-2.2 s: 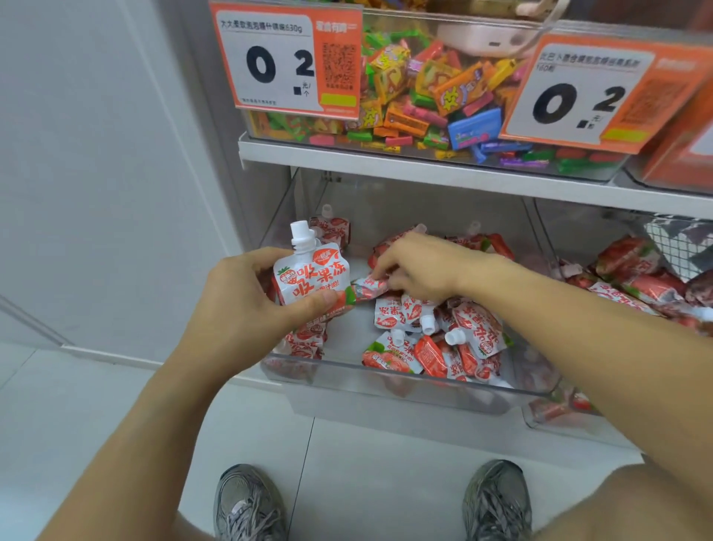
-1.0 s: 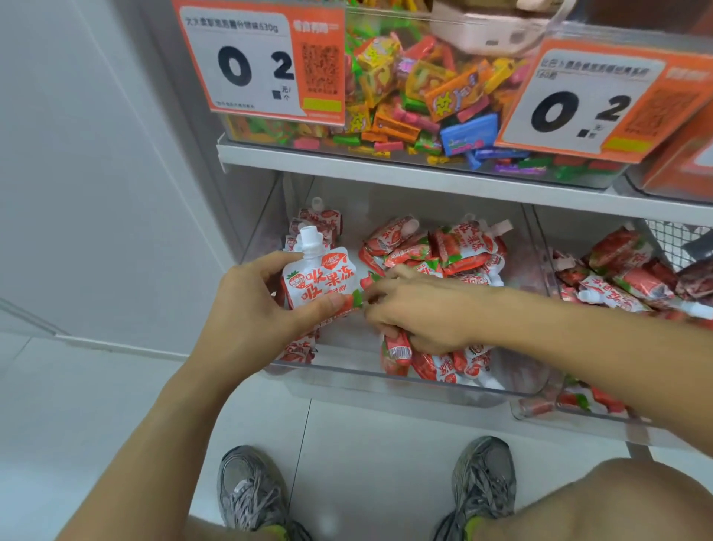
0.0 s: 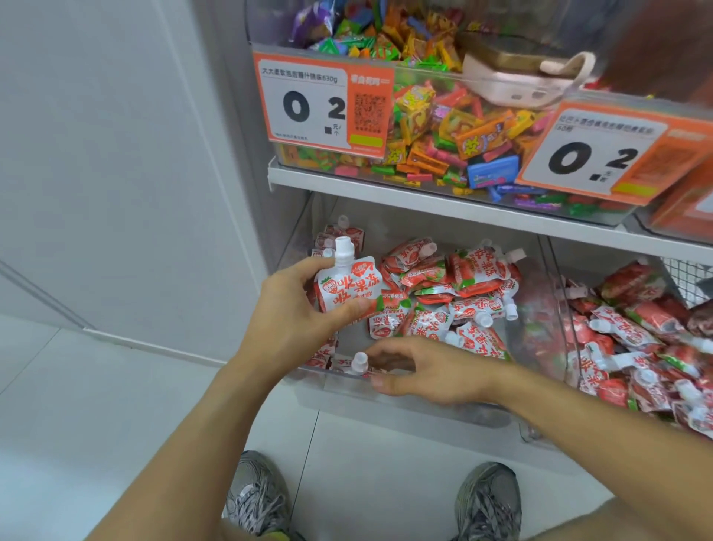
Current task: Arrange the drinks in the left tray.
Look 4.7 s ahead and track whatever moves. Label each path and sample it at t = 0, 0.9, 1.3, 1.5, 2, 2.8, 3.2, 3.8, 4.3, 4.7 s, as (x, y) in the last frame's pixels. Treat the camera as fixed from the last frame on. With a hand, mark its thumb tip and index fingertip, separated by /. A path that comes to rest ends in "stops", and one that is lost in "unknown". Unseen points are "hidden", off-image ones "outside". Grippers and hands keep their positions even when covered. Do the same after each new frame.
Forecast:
red and white jelly pouch: (349, 288) (377, 348) (377, 345) (374, 342) (369, 343) (372, 351) (365, 342) stops
red and white jelly pouch: (388, 315) (388, 315) (385, 306) (402, 290) (376, 298) (369, 315) (366, 316) (372, 316) stops
red and white jelly pouch: (427, 325) (427, 325) (427, 325) (427, 325) (427, 325) (427, 325) (421, 326) (413, 328) (424, 287) (369, 298)
left hand: (374, 305)/(352, 264) (399, 372)/(394, 326) (390, 371)/(387, 327) (394, 370)/(388, 325) (390, 362)/(379, 326) (369, 360)/(361, 355) (318, 299)/(301, 250) (345, 310)/(336, 264) (387, 331)/(372, 307) (387, 336)/(379, 294)
right hand: (369, 380)/(358, 364) (402, 305)/(396, 274) (400, 312)/(377, 288) (416, 285)/(404, 264) (366, 315)/(366, 286) (388, 321)/(352, 298) (369, 350)/(360, 305) (413, 349)/(402, 296) (409, 267)/(438, 275) (361, 303)/(361, 289)

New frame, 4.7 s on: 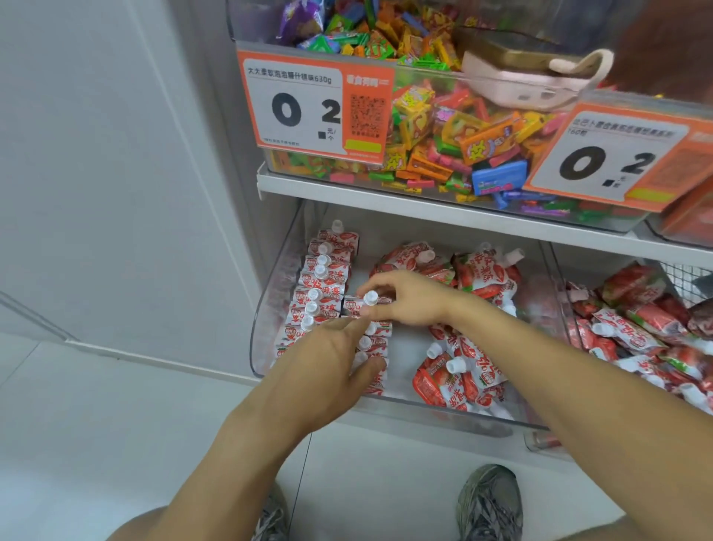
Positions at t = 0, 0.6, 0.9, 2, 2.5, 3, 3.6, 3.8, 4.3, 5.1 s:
red and white jelly pouch: (403, 259) (399, 267) (387, 251) hidden (373, 289) stops
red and white jelly pouch: hidden (414, 292) (414, 292) (405, 266) (326, 261) (323, 260) (320, 258) (320, 256) (320, 258) (400, 260)
red and white jelly pouch: hidden hidden hidden hidden (391, 267) (385, 260) (374, 271) (374, 272) stops
left hand: (388, 349)/(378, 303) (386, 340)/(375, 312) (381, 328)/(368, 310) (408, 306)/(382, 243) (353, 271)/(320, 270) (350, 271)/(320, 269) (348, 270)/(318, 267) (349, 269)/(319, 264) (352, 270)/(319, 263) (384, 313)/(353, 267)
right hand: (358, 311)/(358, 296) (417, 286)/(397, 258) (390, 242)/(401, 239) (416, 277)/(425, 262) (387, 269)/(399, 255) (381, 259)/(374, 249) (368, 257)/(365, 264) (354, 264)/(354, 280) (345, 270)/(362, 277) (407, 269)/(417, 258)

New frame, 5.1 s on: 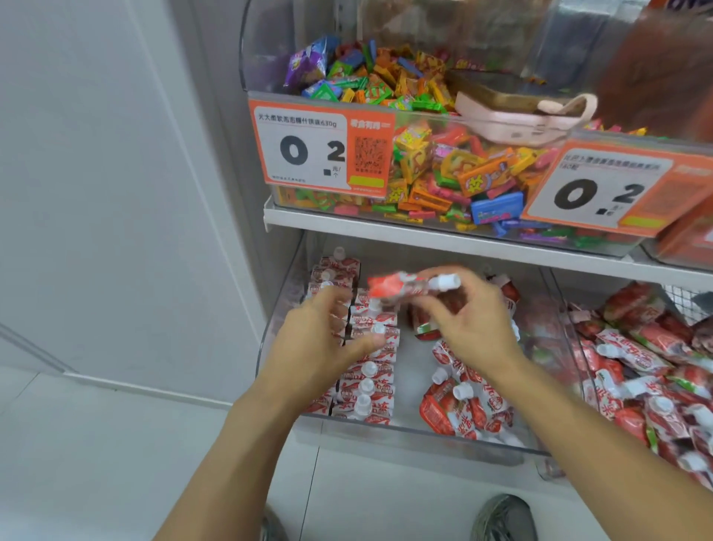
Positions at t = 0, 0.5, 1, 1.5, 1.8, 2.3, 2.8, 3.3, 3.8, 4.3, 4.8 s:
red and white jelly pouch: (403, 287) (377, 287) (379, 289) (381, 293) (381, 293) (381, 293) (381, 293) (381, 293) (382, 281) (377, 286) (377, 286)
red and white jelly pouch: hidden (454, 308) (454, 308) (455, 316) (443, 315) (383, 274) (384, 275) (384, 272) (382, 263) (379, 266) (376, 269)
red and white jelly pouch: (432, 315) (432, 315) (432, 315) (426, 316) (426, 321) (423, 343) stops
left hand: (389, 339)/(357, 293) (391, 362)/(377, 333) (391, 361)/(375, 328) (391, 358)/(372, 320) (389, 356)/(371, 320) (389, 360)/(373, 328) (390, 359)/(374, 327) (391, 358)/(374, 328) (388, 357)/(374, 328) (392, 361)/(377, 326) (393, 372)/(381, 326)
right hand: (410, 294)/(419, 283) (379, 277)/(370, 281) (369, 274)/(367, 288) (428, 330)/(428, 289) (444, 308)/(441, 295) (385, 285)/(383, 253) (393, 272)/(396, 273) (376, 279)/(370, 267) (392, 252)/(385, 261) (390, 249)/(390, 241) (371, 261)/(361, 278)

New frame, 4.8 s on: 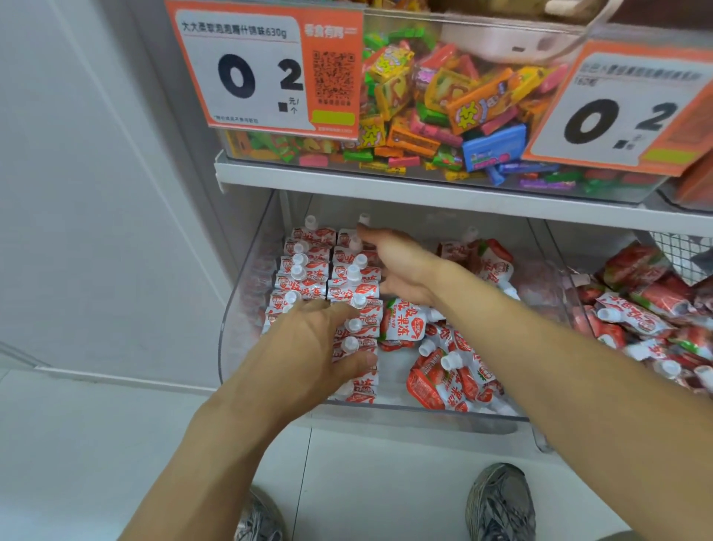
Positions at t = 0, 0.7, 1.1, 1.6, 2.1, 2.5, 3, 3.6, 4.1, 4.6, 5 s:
red and white jelly pouch: (480, 346) (472, 334) (482, 325) (497, 294) (495, 263) (446, 301) (452, 324) (454, 321) (392, 306) (365, 310) (396, 323)
red and white jelly pouch: (432, 383) (441, 366) (435, 369) (422, 318) (392, 280) (398, 285) (427, 328) (430, 308) (360, 294) (330, 296) (365, 307)
red and white jelly pouch: hidden (477, 378) (477, 378) (477, 378) (477, 378) (477, 378) (477, 378) (477, 378) (477, 378) (477, 378) (460, 373)
left hand: (378, 349)/(365, 300) (459, 382)/(453, 325) (444, 391)/(425, 342) (409, 324)/(390, 306) (388, 282)/(358, 283) (422, 317)/(397, 278) (511, 375)/(460, 305) (444, 356)/(454, 309) (406, 328)/(383, 284) (391, 325)/(339, 280) (419, 345)/(376, 286)
right hand: (352, 230)/(342, 249) (470, 345)/(460, 330) (513, 308)/(492, 294) (533, 265)/(525, 264) (550, 254)/(563, 251) (478, 286)/(464, 277) (475, 273)/(448, 290) (464, 340)/(445, 292) (469, 318)/(454, 269) (451, 342)/(431, 289) (483, 379)/(428, 353)

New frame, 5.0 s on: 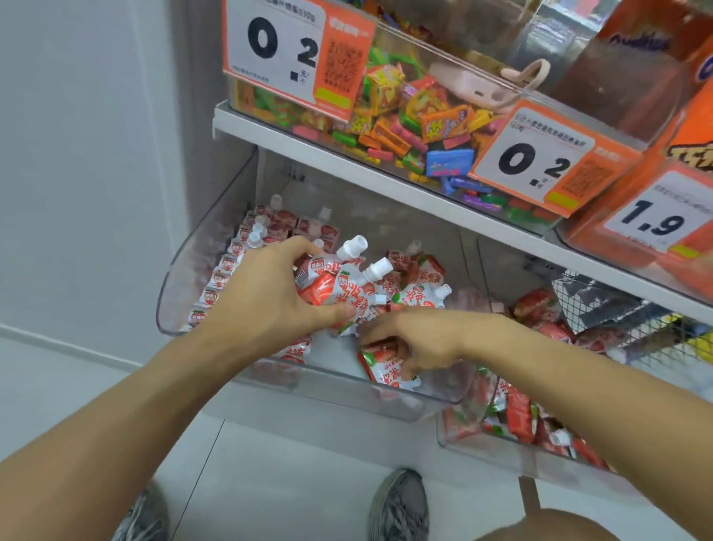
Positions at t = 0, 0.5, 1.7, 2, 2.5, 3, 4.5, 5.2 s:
red and white jelly pouch: (343, 294) (339, 289) (396, 315) (393, 361) (374, 364) (362, 351) (401, 371) (409, 370)
red and white jelly pouch: (320, 273) (319, 268) (386, 295) (390, 344) (380, 344) (353, 331) hidden (408, 354)
red and white jelly pouch: (387, 364) (398, 352) (397, 380) (412, 385) stops
red and white jelly pouch: hidden hidden hidden (413, 303) (413, 303) (413, 303) (413, 303) (409, 334)
left hand: (359, 314)/(333, 260) (360, 308)/(331, 254) (408, 343)/(392, 289) (418, 387)/(407, 343) (385, 363)/(387, 335) (346, 346)/(360, 325) (407, 280)/(405, 263) (420, 341)/(419, 326)
right hand: (404, 372)/(361, 344) (405, 362)/(401, 334) (414, 370)/(415, 369) (443, 344)/(442, 329) (434, 338)/(415, 319) (409, 348)/(421, 340) (424, 357)/(417, 357) (429, 333)/(431, 294)

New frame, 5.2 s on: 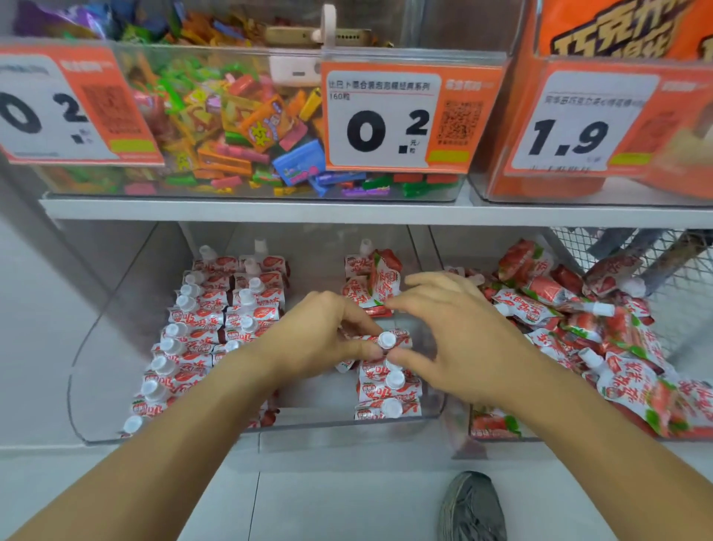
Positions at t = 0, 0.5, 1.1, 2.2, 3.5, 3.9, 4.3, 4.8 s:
red and white jelly pouch: (343, 348) (343, 348) (350, 343) (365, 326) stops
red and white jelly pouch: (385, 276) (385, 276) (385, 276) (385, 276) (299, 278) (224, 296) (220, 291) (236, 296)
left hand: (384, 355)/(383, 336) (318, 372)/(329, 312) (331, 359)/(342, 334) (362, 358)/(374, 318) (309, 276)/(284, 290) (253, 287)/(235, 305) (254, 279)/(235, 297) (271, 285)/(245, 298)
right hand: (380, 348)/(380, 300) (375, 340)/(374, 333) (379, 325)/(373, 325) (407, 301)/(403, 297) (379, 300)/(377, 283) (361, 295)/(331, 292) (366, 302)/(348, 292) (353, 307)/(363, 293)

